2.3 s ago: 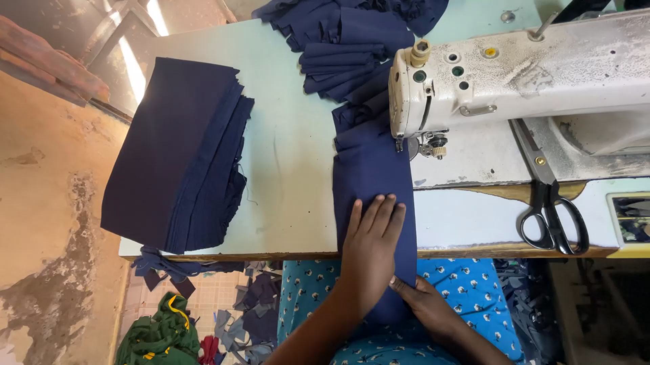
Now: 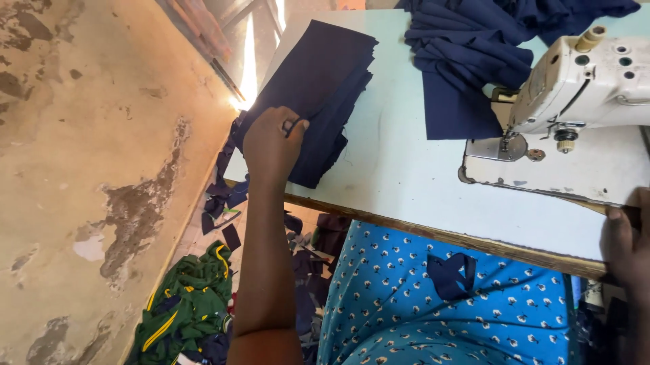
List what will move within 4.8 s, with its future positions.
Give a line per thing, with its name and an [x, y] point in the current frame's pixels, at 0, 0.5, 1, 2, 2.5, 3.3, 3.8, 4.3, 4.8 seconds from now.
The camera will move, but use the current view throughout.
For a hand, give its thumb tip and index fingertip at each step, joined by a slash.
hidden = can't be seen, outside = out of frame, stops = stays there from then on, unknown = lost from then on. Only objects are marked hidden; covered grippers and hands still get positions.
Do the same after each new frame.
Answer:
black-handled tailor scissors: outside outside outside outside [536, 327] [498, 289] [490, 273] [475, 260] [535, 293]
navy fabric panel: [310, 91] [318, 87] [445, 205] [526, 202] [522, 200] [517, 210] [518, 214] [507, 209] [516, 205]
small navy fabric offcut: hidden hidden hidden hidden hidden hidden [436, 235] [429, 232] [330, 242]
left hand: [302, 123]/[299, 130] [315, 121]/[318, 122] [409, 247]/[417, 240] [460, 249]/[467, 253] [479, 241]/[479, 250] [475, 259]/[465, 277] [467, 265]/[455, 279] [460, 261]/[446, 274] [345, 265]/[338, 273]
right hand: [614, 208]/[624, 220] [580, 220]/[590, 197] [459, 250]/[436, 208] outside outside [505, 330]/[496, 336] [489, 314]/[493, 323] [474, 290]/[469, 297] [530, 340]/[540, 354]

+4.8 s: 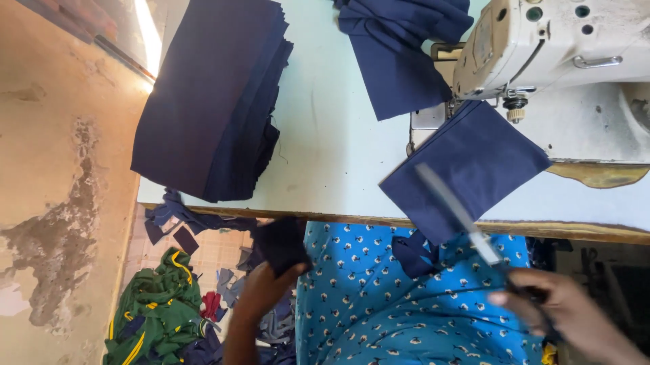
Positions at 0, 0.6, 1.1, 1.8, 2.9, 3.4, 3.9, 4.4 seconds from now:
black-handled tailor scissors: [496, 262] [629, 143] [627, 149] stops
navy fabric panel: [467, 167] [461, 164] [442, 214] [395, 258] [432, 246] [458, 233] [478, 201] [422, 192]
left hand: [302, 267]/[297, 274] [424, 222]/[428, 228] [427, 297]/[401, 285] [401, 289]/[376, 289] [441, 264]/[431, 271] [504, 251]/[480, 222] [538, 143]/[613, 139] [490, 85]/[479, 79]
right hand: [494, 304]/[504, 315] [601, 182]/[608, 172] [406, 272]/[415, 280] [393, 285]/[404, 296] [446, 253]/[438, 251] [470, 230]/[469, 231] [523, 263]/[523, 194] [428, 267]/[413, 256]

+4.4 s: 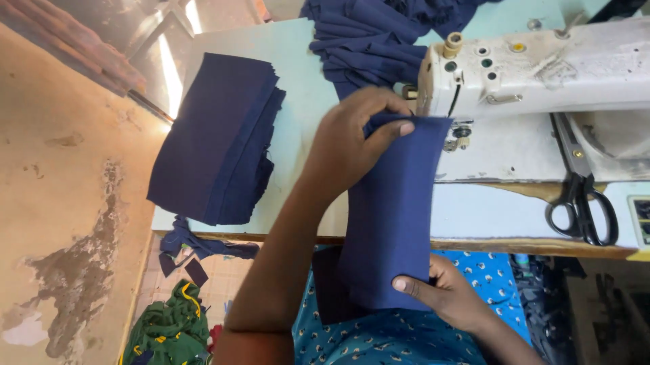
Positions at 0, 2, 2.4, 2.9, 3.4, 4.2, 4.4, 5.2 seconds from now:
navy fabric panel: [391, 213] [392, 224] [394, 225] [391, 220] [392, 222] [398, 218] [396, 212] [396, 186]
left hand: [409, 123]/[406, 118] [173, 89]/[173, 57] [290, 84]/[293, 72] [183, 41]/[206, 11] [202, 5]/outside [419, 173]/[417, 146] [418, 168]/[417, 144] [416, 214]/[417, 187]
right hand: [396, 279]/[386, 271] [405, 274]/[396, 256] [406, 273]/[398, 254] [409, 272]/[400, 257] [407, 273]/[398, 253] [399, 267]/[394, 272] [398, 264]/[387, 266] [408, 249]/[402, 281]

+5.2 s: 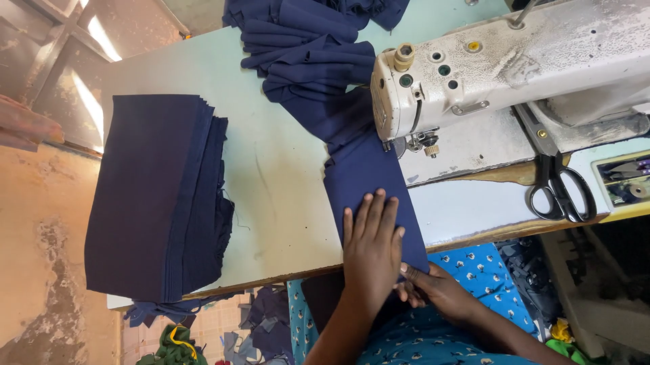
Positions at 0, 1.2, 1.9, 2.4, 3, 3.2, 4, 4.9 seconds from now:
long chain of navy fabric pieces: [310, 59] [328, 153] [328, 153] [328, 153] [328, 153] [328, 153] [328, 153] [320, 50]
navy fabric panel: [374, 208] [353, 150] [353, 150] [353, 150] hidden hidden hidden hidden
navy fabric panel: [323, 299] [355, 328] [399, 347] outside outside [382, 343] [380, 242] [384, 213]
left hand: [400, 229]/[395, 200] [305, 310]/[301, 337] [372, 302]/[348, 310] [420, 301]/[416, 288] unknown
right hand: [399, 263]/[400, 297] [378, 292]/[380, 304] [415, 293]/[398, 282] [432, 287]/[426, 300] [404, 330]/[392, 302] [394, 330]/[374, 311] [392, 307]/[375, 298] [398, 263]/[398, 280]

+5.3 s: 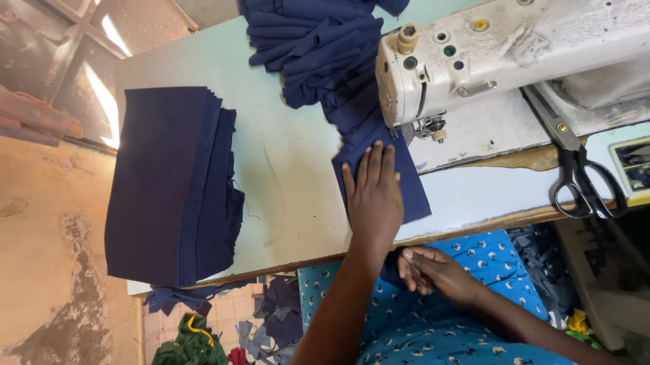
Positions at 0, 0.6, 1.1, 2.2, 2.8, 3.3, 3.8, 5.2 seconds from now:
long chain of navy fabric pieces: [315, 51] [315, 37] [302, 46] [309, 21] [293, 61] stops
navy fabric panel: [384, 182] [370, 130] [352, 127] stops
navy fabric panel: hidden hidden hidden hidden [162, 182] [151, 177] [160, 178] [387, 219]
left hand: [396, 175]/[391, 149] [362, 88]/[356, 81] [291, 55]/[289, 40] [363, 60]/[351, 30] [270, 83]/[272, 70] [202, 217]/[172, 204] [173, 208]/[169, 199] [338, 258]/[325, 238]
right hand: [405, 249]/[401, 276] [535, 185]/[557, 147] [511, 161]/[528, 122] [513, 192]/[518, 158] [514, 189]/[518, 156] unknown

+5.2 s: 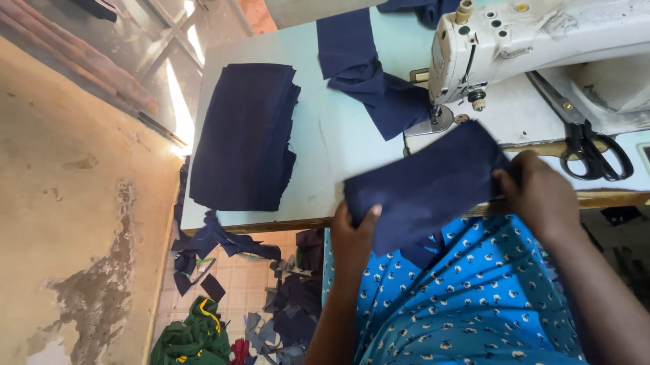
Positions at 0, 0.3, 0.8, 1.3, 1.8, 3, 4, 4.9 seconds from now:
black-handled tailor scissors: [576, 120] [576, 120] [576, 120] [593, 177] [537, 304] [476, 269] [440, 228] [511, 298]
navy fabric panel: [425, 185] [438, 167] [445, 165] [443, 165] [443, 165] [445, 167] [434, 163] [445, 168]
left hand: [377, 208]/[365, 196] [379, 199]/[349, 176] [393, 212]/[399, 224] [402, 206]/[405, 207] [405, 207]/[412, 217] [413, 219]/[418, 233] [408, 217]/[415, 233] [400, 229]/[404, 223]
right hand: [497, 173]/[513, 175] [520, 140]/[520, 139] [531, 131]/[534, 121] [585, 230]/[608, 206] [565, 332]/[547, 346] [476, 295]/[508, 302] [436, 251]/[467, 260] [528, 330]/[514, 322]

